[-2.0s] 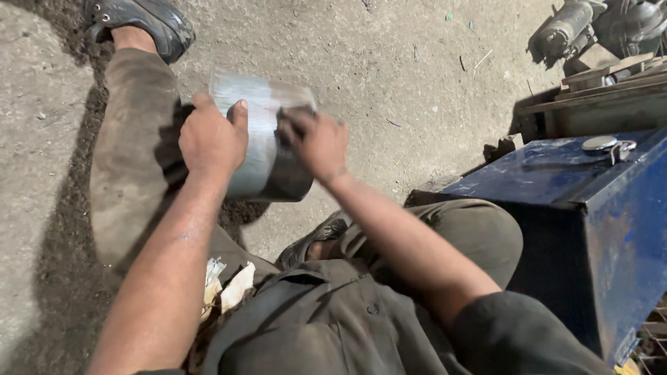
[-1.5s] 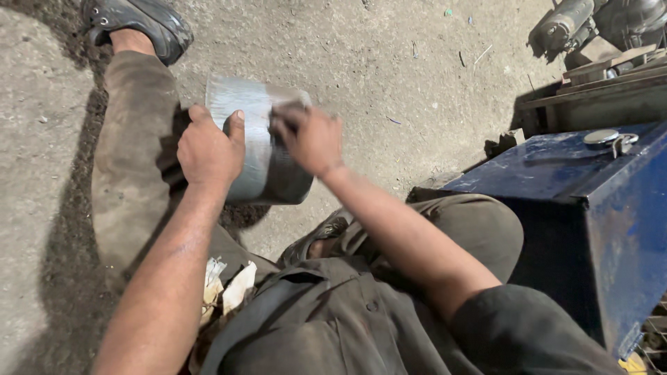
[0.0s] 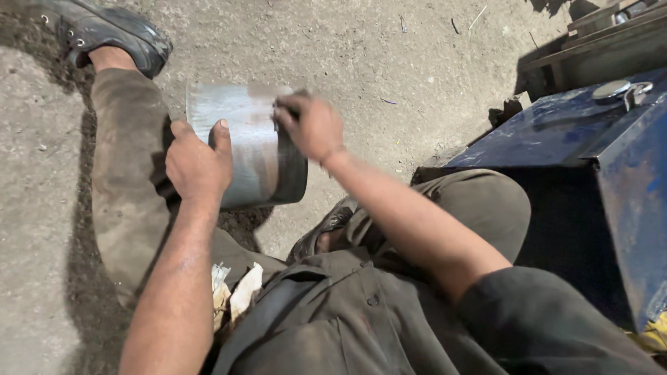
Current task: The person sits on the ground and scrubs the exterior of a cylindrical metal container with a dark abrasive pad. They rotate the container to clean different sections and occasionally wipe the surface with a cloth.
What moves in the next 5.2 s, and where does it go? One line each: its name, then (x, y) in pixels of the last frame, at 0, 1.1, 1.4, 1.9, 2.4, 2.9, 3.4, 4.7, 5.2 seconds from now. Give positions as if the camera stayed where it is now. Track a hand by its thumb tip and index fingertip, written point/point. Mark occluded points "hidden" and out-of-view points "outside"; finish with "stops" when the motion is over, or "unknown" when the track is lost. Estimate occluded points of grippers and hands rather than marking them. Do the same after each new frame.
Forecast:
dark abrasive pad: (291, 106) (302, 127) (302, 123) (303, 142) (296, 133) (297, 117) (303, 125) (296, 125) (295, 114)
right hand: (277, 114)/(279, 103) (289, 135)/(290, 125) (289, 134)/(292, 122) (290, 147)/(292, 137) (283, 143)/(284, 128) (283, 126)/(287, 117) (289, 132)/(291, 121) (283, 137)/(286, 126) (280, 118)/(285, 111)

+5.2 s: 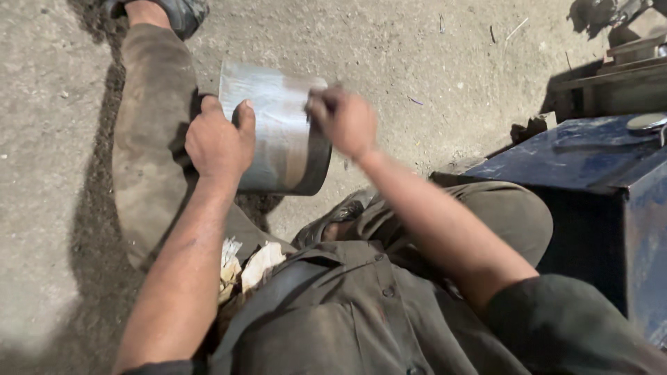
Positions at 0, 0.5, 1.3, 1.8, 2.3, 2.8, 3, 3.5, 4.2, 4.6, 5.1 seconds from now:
dark abrasive pad: (325, 101) (326, 89) (316, 106) (321, 89) (317, 85) (314, 83) (313, 128) (314, 116) (309, 112) (301, 122) (300, 144)
left hand: (248, 104)/(221, 114) (249, 107)/(223, 118) (243, 106)/(217, 116) (246, 105)/(219, 117) (244, 105)/(218, 115) (243, 104)/(217, 114) (243, 90)/(218, 100) (248, 75)/(220, 83) (246, 65)/(221, 74) (244, 55)/(221, 67) (244, 47)/(220, 58)
right hand: (310, 103)/(315, 97) (312, 82)/(318, 86) (304, 112)/(307, 102) (303, 85)/(309, 85) (307, 81)/(311, 81) (303, 81)/(310, 80) (300, 140)/(302, 125) (303, 128)/(304, 114) (296, 119)/(298, 103) (288, 129)/(289, 111) (285, 153)/(286, 136)

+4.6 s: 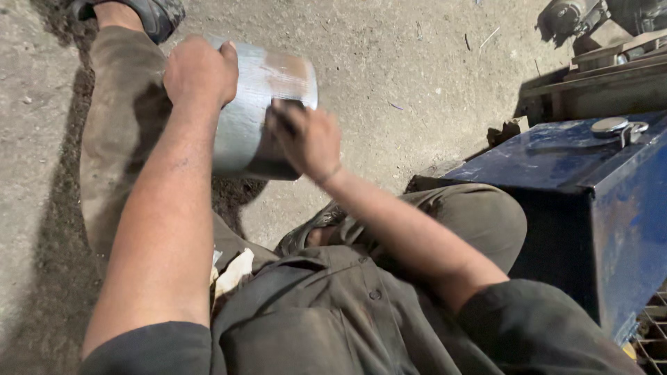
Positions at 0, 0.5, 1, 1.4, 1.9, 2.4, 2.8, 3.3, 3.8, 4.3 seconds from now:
dark abrasive pad: (287, 114) (285, 135) (280, 121) (279, 134) (285, 105) (292, 75) (285, 79) (276, 76) (266, 99) (263, 107)
right hand: (273, 120)/(274, 101) (270, 144)/(271, 126) (268, 134)/(269, 120) (267, 148)/(268, 132) (270, 120)/(272, 102) (272, 88)/(276, 75) (267, 94)/(272, 77) (267, 90)/(271, 70) (241, 100)/(271, 55) (236, 134)/(270, 73)

